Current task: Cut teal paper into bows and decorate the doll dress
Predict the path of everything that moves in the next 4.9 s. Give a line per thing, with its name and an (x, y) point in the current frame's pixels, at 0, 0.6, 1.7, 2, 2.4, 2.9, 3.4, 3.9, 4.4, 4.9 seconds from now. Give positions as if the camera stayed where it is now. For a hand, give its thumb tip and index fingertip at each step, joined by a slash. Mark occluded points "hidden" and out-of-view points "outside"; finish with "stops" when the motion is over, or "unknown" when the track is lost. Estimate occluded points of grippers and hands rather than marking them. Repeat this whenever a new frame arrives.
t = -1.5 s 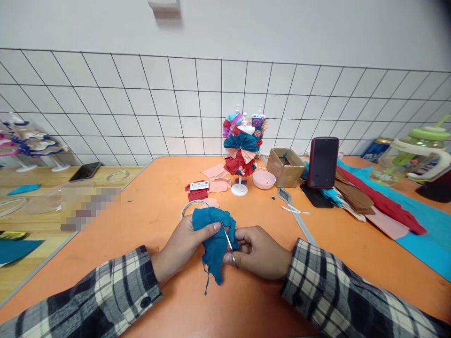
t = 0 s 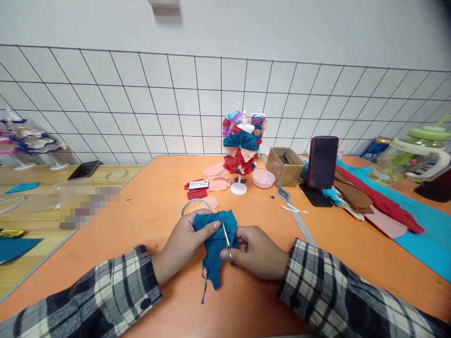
teal paper piece: (214, 244) (214, 248) (208, 254) (209, 251) (213, 241) (211, 244) (209, 241) (219, 227) (216, 222) (213, 218)
small metal scissors: (228, 241) (227, 243) (227, 247) (235, 233) (256, 225) stops
curved teal paper scrap: hidden hidden (233, 234) (236, 211) (234, 202) (234, 202) hidden hidden hidden hidden
left hand: (222, 223)/(217, 229) (221, 226)/(219, 234) (219, 229)/(216, 233) (215, 219)/(214, 227) (216, 217)/(209, 228) (216, 219)/(210, 227) (216, 218)/(210, 226) (215, 218)/(211, 198) unknown
right hand: (220, 257)/(223, 254) (220, 259)/(224, 257) (221, 265)/(229, 266) (232, 251)/(237, 230) (262, 243)/(253, 210) (270, 249)/(264, 238) (239, 196)/(234, 199) (296, 140)/(298, 133) (294, 150)/(289, 148) (217, 234)/(221, 225)

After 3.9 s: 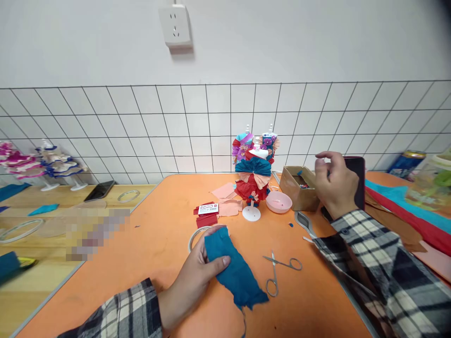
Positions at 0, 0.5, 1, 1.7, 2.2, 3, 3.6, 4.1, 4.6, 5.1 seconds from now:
teal paper piece: (235, 269) (231, 264) (227, 258) (229, 298) (215, 309) (209, 298) (205, 294) (203, 298) (204, 300) (204, 302)
small metal scissors: (278, 267) (278, 267) (278, 267) (278, 267) (278, 267) (275, 252) (272, 254) (272, 258) (271, 257) (279, 266)
right hand: (317, 162)/(318, 154) (315, 173)/(308, 170) (234, 282)/(236, 264) (247, 287)/(245, 277) (246, 287)/(237, 257) (270, 276)/(267, 269) (286, 270)/(271, 251) (285, 269)/(270, 256) (283, 267)/(275, 266) (295, 264)/(288, 268)

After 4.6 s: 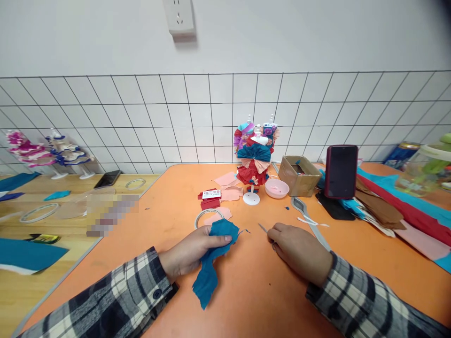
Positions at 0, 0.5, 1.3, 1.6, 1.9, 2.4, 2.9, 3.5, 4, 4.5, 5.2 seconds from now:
teal paper piece: (210, 261) (210, 262) (211, 259) (210, 273) (211, 273) (209, 262) (210, 260) (209, 264) (208, 272) (207, 274) (209, 276)
small metal scissors: (267, 233) (274, 241) (263, 254) (262, 275) (255, 272) stops
left hand: (234, 239)/(232, 240) (236, 240)/(233, 242) (234, 235)/(230, 239) (240, 251)/(232, 255) (240, 250)/(233, 254) (238, 245)/(231, 250) (239, 241)/(227, 251) (240, 244)/(226, 253) (242, 254)/(228, 260) (242, 260)/(231, 263) (243, 266)/(229, 266)
right hand: (278, 240)/(271, 241) (289, 239)/(283, 243) (263, 279)/(263, 271) (258, 296)/(265, 297) (252, 293)/(257, 287) (255, 302)/(262, 303) (251, 303)/(254, 293) (251, 298)/(258, 287) (249, 293)/(258, 286) (250, 297)/(257, 290) (250, 300)/(255, 291)

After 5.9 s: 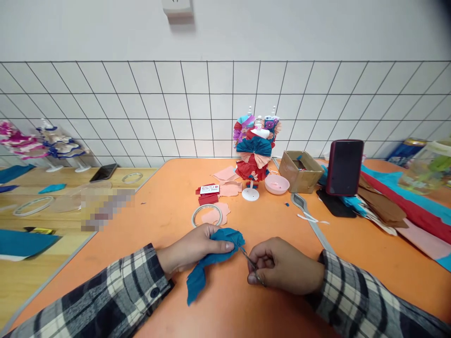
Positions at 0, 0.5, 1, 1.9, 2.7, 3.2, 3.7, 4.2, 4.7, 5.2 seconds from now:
small metal scissors: (252, 263) (248, 266) (246, 268) (242, 266) (240, 261) (242, 256) (243, 261) (244, 263) stops
left hand: (238, 252)/(234, 255) (239, 252)/(233, 256) (238, 254)/(232, 258) (233, 246)/(229, 256) (235, 249)/(233, 257) (233, 245)/(233, 253) (232, 241)/(235, 244) (233, 242)/(232, 252) (237, 244)/(231, 257) (236, 245)/(229, 258)
right hand: (247, 286)/(251, 283) (244, 288)/(251, 284) (241, 288)/(250, 286) (238, 285)/(248, 284) (237, 285)/(244, 281) (239, 278)/(247, 278) (239, 282)/(248, 279) (239, 282)/(247, 277) (240, 287)/(250, 283) (240, 288)/(249, 282)

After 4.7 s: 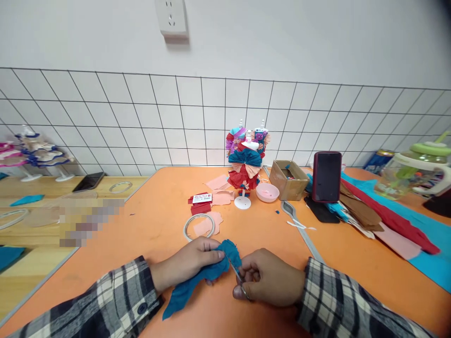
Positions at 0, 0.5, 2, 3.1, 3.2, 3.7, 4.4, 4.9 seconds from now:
teal paper piece: (199, 277) (199, 277) (202, 280) (201, 290) (200, 290) (201, 289) (199, 287) (197, 289)
right hand: (233, 299)/(244, 294) (233, 300)/(242, 293) (235, 289)/(244, 289) stops

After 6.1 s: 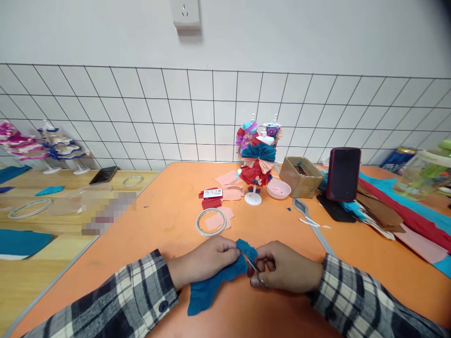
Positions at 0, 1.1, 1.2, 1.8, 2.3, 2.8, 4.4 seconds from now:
teal paper piece: (213, 284) (214, 282) (215, 286) (224, 280) (225, 280) (221, 288) hidden
small metal scissors: (252, 266) (256, 267) (256, 270) (257, 264) (256, 271) (253, 271) (268, 239)
small teal paper scrap: hidden hidden hidden hidden (257, 261) (256, 264) (300, 167)
left hand: (244, 253)/(241, 271) (245, 250)/(236, 269) (246, 253)/(233, 270) (247, 256)/(243, 222) (248, 258)/(241, 269) (249, 267)/(243, 276) unknown
right hand: (252, 288)/(252, 283) (253, 289)/(257, 287) (254, 293)/(261, 288) (253, 285)/(259, 285) (260, 294)/(256, 294) (261, 290)/(252, 297) (306, 168)/(300, 165)

